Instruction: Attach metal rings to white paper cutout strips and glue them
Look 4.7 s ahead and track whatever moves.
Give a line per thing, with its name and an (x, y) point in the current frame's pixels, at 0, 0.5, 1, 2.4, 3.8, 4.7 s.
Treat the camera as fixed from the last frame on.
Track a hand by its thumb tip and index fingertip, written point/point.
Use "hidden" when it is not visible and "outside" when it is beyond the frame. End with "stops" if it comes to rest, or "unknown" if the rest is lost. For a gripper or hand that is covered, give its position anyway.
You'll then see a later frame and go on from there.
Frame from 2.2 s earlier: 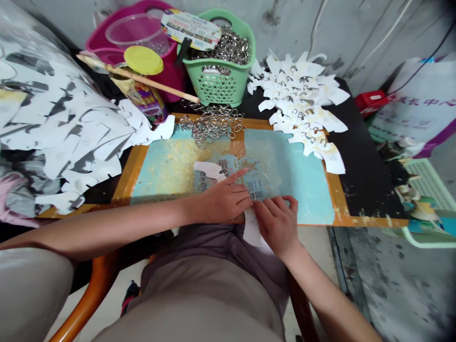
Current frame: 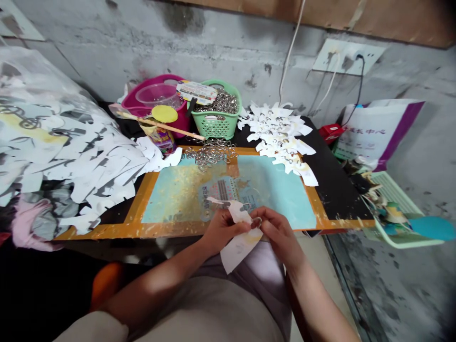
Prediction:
white paper cutout strip with metal rings: (239, 236) (239, 231) (237, 227) (240, 225) (242, 221) (242, 221)
left hand: (252, 225)/(245, 228) (242, 214)/(239, 220) (238, 209)/(237, 222) (253, 227)/(249, 230) (229, 221)/(242, 217) (246, 221)/(225, 236)
right hand: (265, 225)/(252, 224) (252, 218)/(252, 229) (246, 215)/(248, 221) (253, 208)/(257, 227) (256, 207)/(256, 222) (249, 206)/(247, 217)

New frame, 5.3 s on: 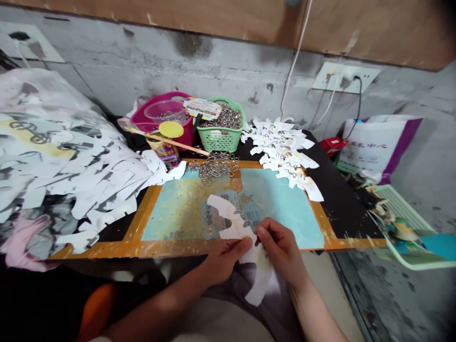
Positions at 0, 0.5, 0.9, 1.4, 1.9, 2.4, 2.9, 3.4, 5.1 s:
white paper cutout strip with metal rings: (248, 244) (246, 239) (245, 233) (240, 226) (309, 185) (316, 192) stops
left hand: (250, 238)/(251, 249) (252, 236)/(247, 247) (246, 235)/(239, 232) (254, 244)/(240, 242) (201, 213)/(216, 204) (183, 229)/(213, 211) (209, 269)/(193, 218) (213, 242)/(211, 212) unknown
right hand: (258, 227)/(258, 241) (256, 235)/(254, 237) (254, 229)/(257, 236) (252, 226)/(247, 235) (309, 164)/(309, 164) (223, 217)/(216, 216) (219, 223)/(209, 223) (249, 196)/(245, 214) unknown

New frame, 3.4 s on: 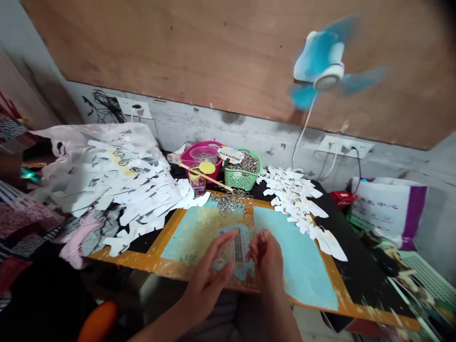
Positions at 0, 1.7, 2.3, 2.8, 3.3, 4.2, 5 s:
white paper cutout strip with metal rings: (329, 243) (329, 243) (329, 243) (329, 243) (325, 237) (313, 201) hidden

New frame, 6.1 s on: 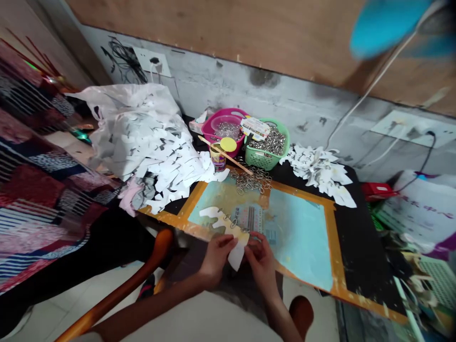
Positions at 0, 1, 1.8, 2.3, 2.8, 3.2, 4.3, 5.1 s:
white paper cutout strip with metal rings: (231, 231) (234, 233) (237, 235) (239, 235) (239, 235) (240, 235) stops
right hand: (247, 247)/(252, 235) (243, 239)/(241, 237) (250, 236)/(252, 233) (256, 234)/(256, 233) (256, 236)/(256, 234) (255, 234)/(254, 234) (255, 236)/(258, 235) (255, 242)/(253, 243)

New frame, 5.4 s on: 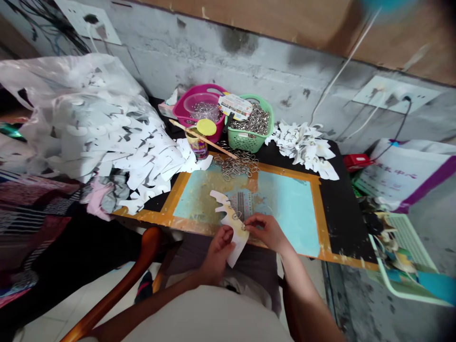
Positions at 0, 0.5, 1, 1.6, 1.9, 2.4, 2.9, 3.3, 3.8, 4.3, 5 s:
white paper cutout strip with metal rings: (234, 224) (241, 224) (248, 231) (250, 232) (249, 232) (250, 234) stops
left hand: (239, 243)/(235, 231) (249, 256)/(250, 251) (251, 228)/(259, 216) (251, 227)/(253, 234) (251, 227)/(253, 235) (250, 228)/(253, 232) (251, 229)/(250, 232) (251, 229)/(252, 232) (251, 229)/(253, 231) (250, 230)/(256, 231) (249, 229)/(251, 232)
right hand: (246, 227)/(244, 227) (255, 227)/(253, 229) (256, 227)/(253, 229) (265, 230)/(256, 224) (258, 230)/(253, 235) (263, 234)/(256, 227) (258, 231)/(258, 238) (266, 236)/(259, 229) (265, 237)/(256, 235) (263, 241)/(259, 225) (262, 242)/(258, 229)

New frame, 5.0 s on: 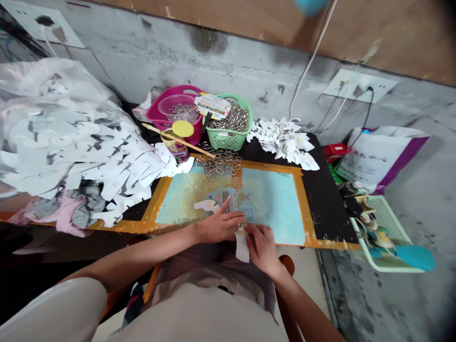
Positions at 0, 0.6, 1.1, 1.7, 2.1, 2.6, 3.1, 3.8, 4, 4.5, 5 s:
white paper cutout strip with metal rings: (239, 232) (237, 232) (238, 230) (238, 232) (238, 233) (238, 232) (239, 232) (230, 226) (229, 228) (225, 243) (220, 241)
left hand: (236, 226)/(238, 229) (238, 226)/(245, 226) (232, 226)/(237, 227) (235, 226)/(238, 226) (239, 231)/(239, 227) (233, 225)/(234, 229) (229, 235)/(236, 233) (212, 232)/(218, 231) (226, 240)/(224, 256) (231, 230)/(228, 234) (214, 227)/(232, 236)
right hand: (249, 238)/(244, 225) (245, 240)/(239, 229) (244, 238)/(240, 229) (245, 238)/(242, 228) (244, 231)/(242, 228) (247, 229)/(244, 231) (248, 236)/(241, 232) (246, 223)/(247, 232) (243, 224)/(244, 233) (239, 232)/(247, 243) (236, 232)/(239, 245)

